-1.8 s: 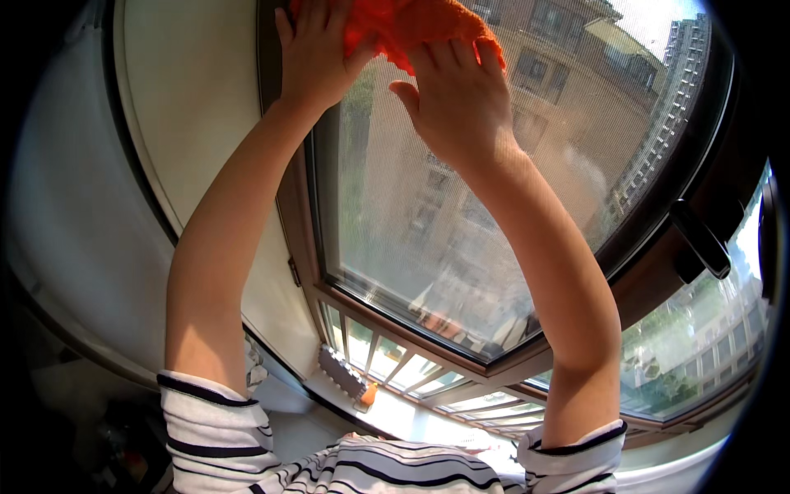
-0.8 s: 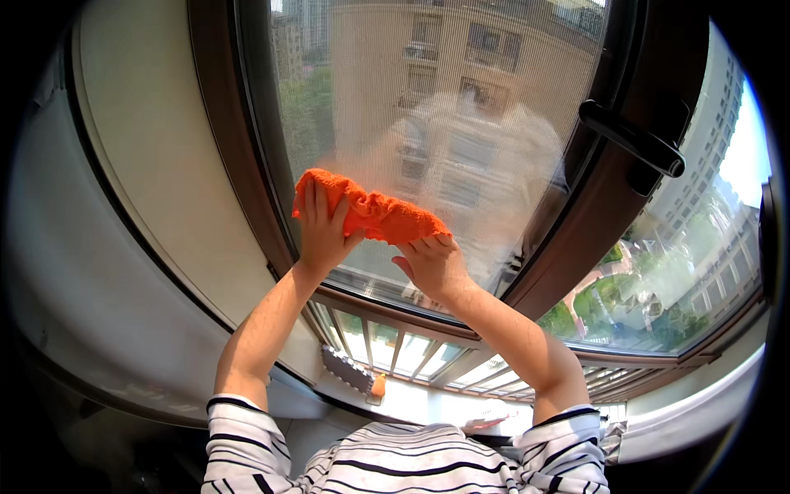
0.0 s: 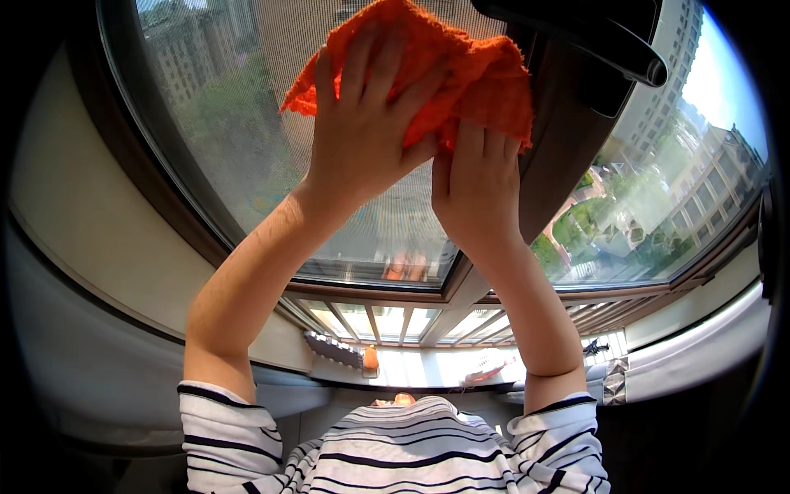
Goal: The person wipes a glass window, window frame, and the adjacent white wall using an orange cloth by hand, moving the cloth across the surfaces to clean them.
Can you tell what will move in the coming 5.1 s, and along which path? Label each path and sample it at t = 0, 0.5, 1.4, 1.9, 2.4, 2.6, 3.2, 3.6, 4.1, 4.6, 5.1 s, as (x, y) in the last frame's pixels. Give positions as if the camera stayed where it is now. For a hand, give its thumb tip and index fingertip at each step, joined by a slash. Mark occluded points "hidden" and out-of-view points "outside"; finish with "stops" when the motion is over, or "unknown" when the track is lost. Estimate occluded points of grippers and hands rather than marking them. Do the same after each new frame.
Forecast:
orange cloth: (426, 77) (416, 234) (300, 120) (287, 202) (323, 260) (308, 240) (194, 138) (231, 225) (272, 278) (280, 288) (343, 294)
left hand: (439, 137)/(434, 63) (415, 262)/(421, 234) (300, 159)/(282, 106) (299, 219)/(263, 182) (331, 270)/(307, 247) (318, 251)/(285, 225) (207, 151)/(163, 128) (234, 239)/(217, 222) (271, 300)/(260, 283) (268, 305)/(262, 285) (333, 317)/(332, 295)
right hand: (444, 151)/(466, 98) (420, 270)/(429, 247) (320, 186)/(329, 147) (316, 244)/(309, 217) (347, 291)/(340, 274) (338, 279)/(328, 256) (223, 185)/(210, 156) (259, 254)/(241, 237) (291, 297)/(276, 287) (297, 314)/(287, 300) (359, 316)/(351, 304)

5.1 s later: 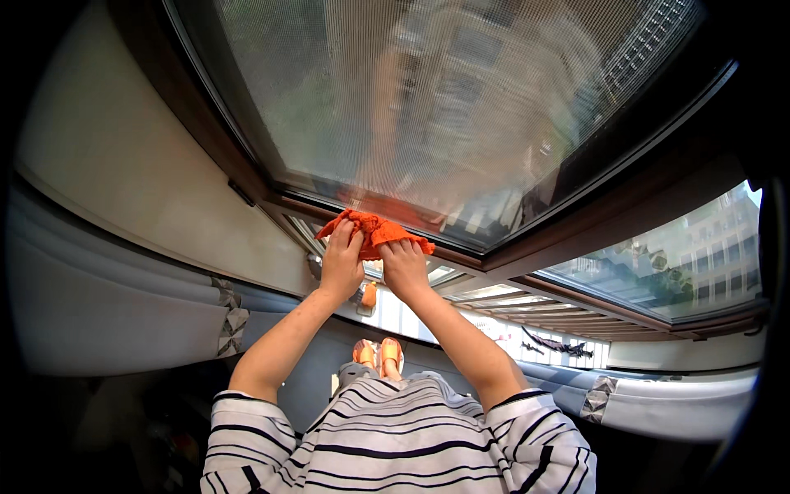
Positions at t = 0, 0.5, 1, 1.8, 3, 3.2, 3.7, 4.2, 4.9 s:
orange cloth: (374, 232) (451, 259) (459, 261) (306, 211) (449, 259) (473, 275) (524, 262) (679, 173) (558, 241)
left hand: (355, 256)/(360, 231) (430, 283)/(445, 260) (433, 279)/(446, 262) (294, 231)/(287, 199) (426, 278)/(442, 253) (456, 287)/(471, 259) (505, 278)/(516, 237) (626, 197)/(665, 156) (521, 252)/(544, 231)
right hand: (385, 261)/(379, 246) (454, 288)/(458, 270) (455, 281)/(460, 273) (320, 240)/(313, 227) (448, 285)/(454, 268) (471, 299)/(477, 285) (525, 281)/(540, 264) (640, 182)/(670, 158) (529, 246)/(548, 229)

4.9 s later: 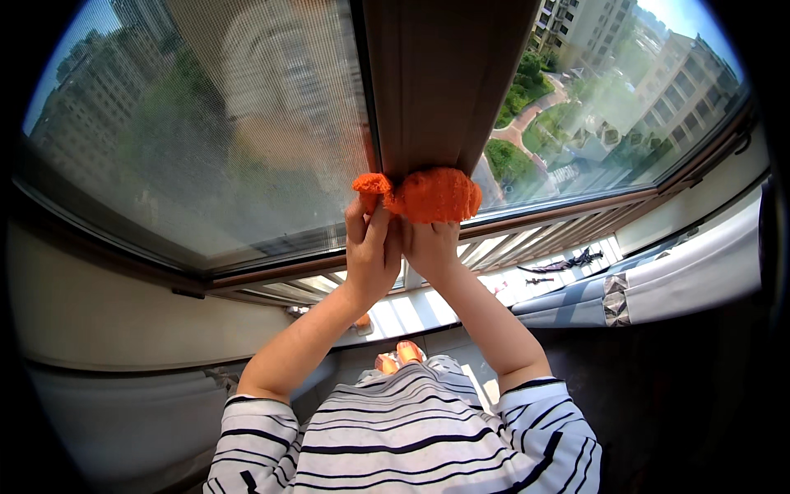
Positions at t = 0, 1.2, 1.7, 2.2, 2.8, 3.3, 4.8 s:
orange cloth: (420, 195) (336, 278) (260, 279) (213, 277) (111, 239) (36, 201) hidden
left hand: (388, 227)/(390, 197) (315, 297)/(313, 278) (255, 284)/(230, 289) (215, 281)/(192, 283) (119, 244)/(91, 246) unknown
right hand: (398, 216)/(398, 191) (357, 297)/(344, 283) (278, 299)/(263, 290) (231, 294)/(217, 290) (142, 253)/(128, 249) (62, 215)/(47, 208) unknown

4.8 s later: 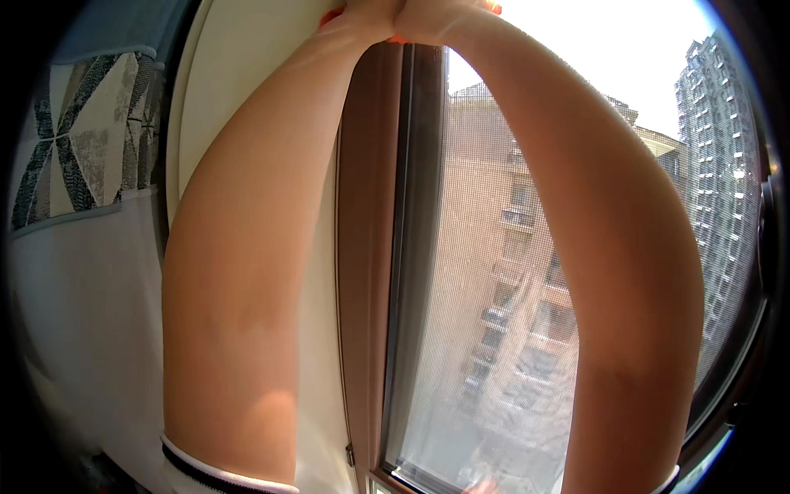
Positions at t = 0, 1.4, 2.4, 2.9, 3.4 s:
orange cloth: (397, 38) (420, 231) hidden hidden hidden
left hand: outside (407, 227)/(410, 182) unknown
right hand: (409, 18)/outside (465, 238)/(449, 230) unknown

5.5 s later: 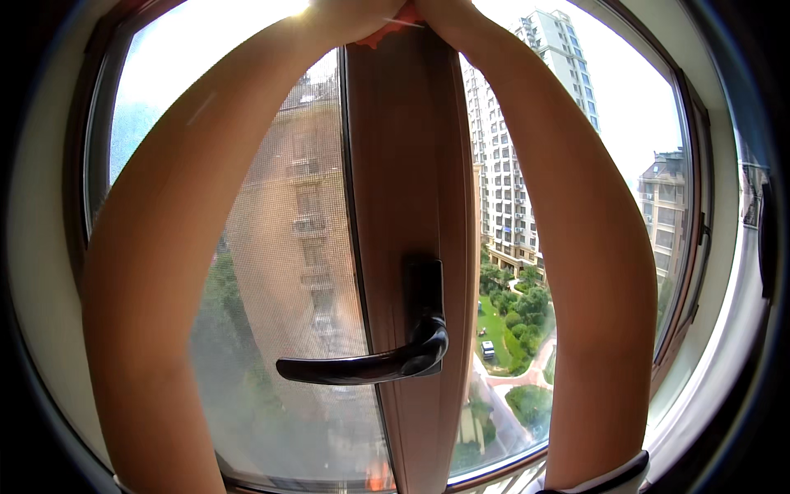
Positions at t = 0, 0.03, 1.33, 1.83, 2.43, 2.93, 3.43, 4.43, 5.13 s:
orange cloth: (395, 25) (397, 21) (464, 257) (431, 324) (415, 374) (420, 358) (416, 384) (427, 461) (439, 361)
left hand: outside outside (446, 233)/(470, 207) (411, 356)/(412, 298) (387, 395)/(389, 355) (412, 390)/(391, 351) (412, 413)/(405, 381) (411, 477)/(417, 463) (427, 409)/(426, 380)
right hand: outside outside (502, 282)/(490, 240) (431, 357)/(432, 321) (427, 408)/(442, 373) (416, 390)/(423, 358) (416, 418)/(422, 387) (425, 480)/(431, 455) (427, 408)/(435, 361)

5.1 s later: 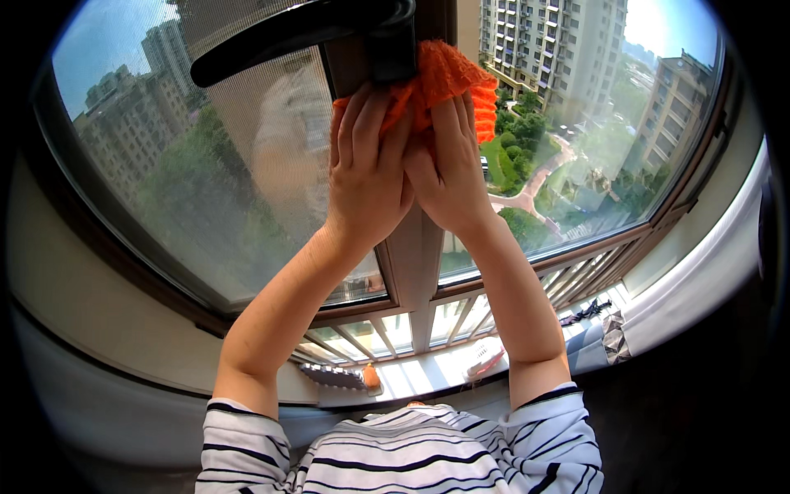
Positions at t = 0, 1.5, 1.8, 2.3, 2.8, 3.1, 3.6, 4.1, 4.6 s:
orange cloth: (426, 89) (319, 379) (319, 382) (310, 383) (257, 377) (226, 378) (188, 414) (129, 398) hidden
left hand: (414, 159)/(410, 113) (306, 406)/(307, 396) (300, 409)/(323, 401) (312, 414)/(331, 408) (239, 416)/(244, 411) (212, 424)/(214, 423) (184, 475)/(194, 466) (172, 451)/(125, 445) unknown
right hand: (413, 152)/(421, 86) (331, 355)/(327, 354) (313, 357)/(306, 352) (299, 365)/(291, 355) (272, 352)/(266, 349) (250, 334)/(244, 330) (191, 326)/(189, 335) (160, 344)/(130, 313) unknown

